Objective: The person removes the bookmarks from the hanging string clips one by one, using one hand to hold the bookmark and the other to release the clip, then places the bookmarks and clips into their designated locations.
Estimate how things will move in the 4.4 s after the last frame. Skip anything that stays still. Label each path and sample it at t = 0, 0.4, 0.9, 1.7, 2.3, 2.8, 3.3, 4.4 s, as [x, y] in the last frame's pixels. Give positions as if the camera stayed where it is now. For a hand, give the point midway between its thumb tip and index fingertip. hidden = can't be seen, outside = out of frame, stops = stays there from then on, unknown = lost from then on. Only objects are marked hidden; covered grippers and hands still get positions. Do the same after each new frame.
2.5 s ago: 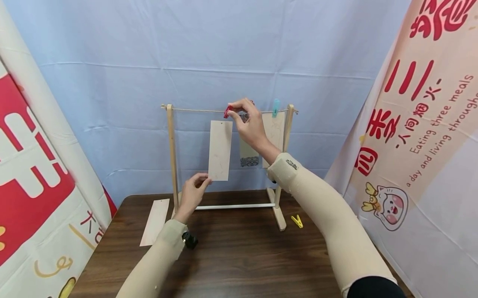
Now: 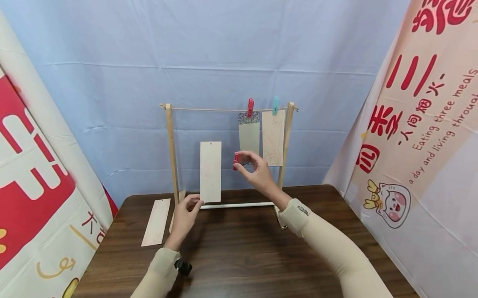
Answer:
plain cream bookmark: [211, 171] [209, 175] [204, 180] [198, 189] [190, 193] [179, 194] [169, 197] [152, 208]
pinkish-red clothespin: [237, 161] [241, 168] [246, 174] [256, 186] [268, 191] [275, 193] [281, 194] [298, 202]
left hand: [208, 200] [207, 202] [202, 208] [196, 215] [188, 220] [179, 222] [168, 226] [150, 236]
right hand: [241, 160] [245, 167] [250, 174] [260, 187] [271, 191] [278, 193] [285, 194] [303, 201]

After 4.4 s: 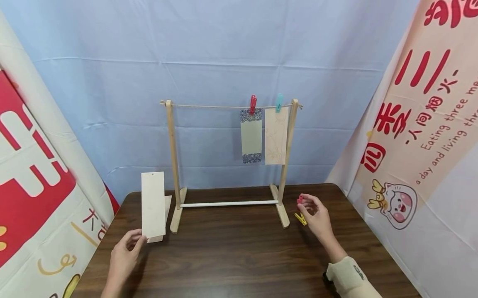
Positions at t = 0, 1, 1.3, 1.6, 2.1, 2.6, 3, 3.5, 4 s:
plain cream bookmark: [153, 205] [152, 211] [153, 212] [154, 214] [157, 218] stops
pinkish-red clothespin: [300, 201] [308, 204] [309, 205] [310, 208] [308, 211] [309, 213] [308, 215] stops
right hand: [305, 200] [312, 203] [314, 205] [315, 209] [314, 210] [315, 212] stops

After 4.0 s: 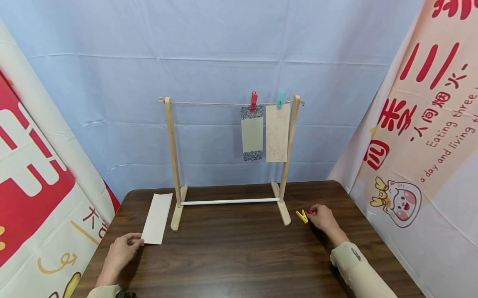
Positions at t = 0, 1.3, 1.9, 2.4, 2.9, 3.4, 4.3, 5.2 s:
plain cream bookmark: [157, 219] [154, 229] stops
left hand: [148, 237] [148, 236] [160, 224] [168, 216] [175, 209] [184, 205] [203, 198] [215, 190]
right hand: [314, 212] [307, 199] [297, 191] [292, 186] [289, 180] [286, 175] [277, 164] [273, 154]

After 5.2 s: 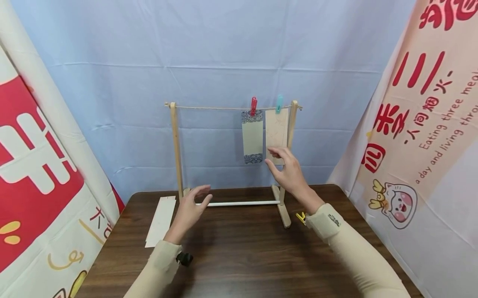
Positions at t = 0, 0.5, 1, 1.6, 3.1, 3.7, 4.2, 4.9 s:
left hand: [217, 191] [221, 185] [228, 179] [238, 175] [247, 165] [251, 162] [253, 162] [253, 167]
right hand: [272, 156] [271, 148] [268, 141] [266, 132] [262, 107] [261, 101] stops

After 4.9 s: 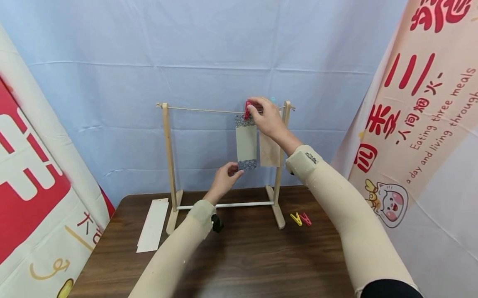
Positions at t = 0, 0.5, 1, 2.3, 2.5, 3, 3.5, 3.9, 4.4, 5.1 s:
bookmark with blue patterned ends: [246, 142] [246, 145] [245, 146] [239, 143] [239, 143] [234, 144] [229, 145] [225, 146] [221, 150] [214, 153]
red clothespin: [248, 109] [248, 111] [247, 112] [249, 106] [249, 104] [248, 102] [248, 105] [249, 113] [251, 126] [255, 140]
left hand: [247, 168] [247, 171] [244, 171] [237, 169] [236, 169] [232, 171] [228, 172] [225, 173] [221, 176] [215, 180]
right hand: [253, 104] [254, 104] [253, 106] [255, 102] [256, 100] [255, 100] [256, 105] [256, 112] [259, 124] [262, 137]

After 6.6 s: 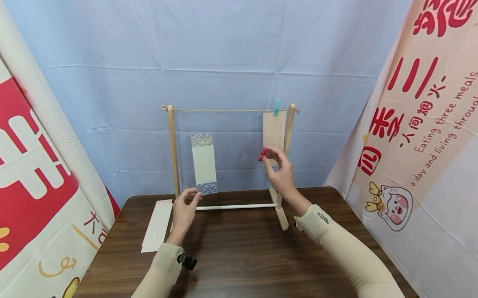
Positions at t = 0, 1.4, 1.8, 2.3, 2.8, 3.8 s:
bookmark with blue patterned ends: [205, 164] [189, 174] [185, 178] [179, 182] [173, 185] [163, 194]
red clothespin: [264, 154] [270, 163] [272, 166] [275, 170] [278, 176] [283, 189]
left hand: [206, 191] [193, 202] [189, 206] [182, 210] [177, 214] [164, 222]
right hand: [270, 153] [276, 162] [278, 164] [281, 168] [284, 174] [289, 187]

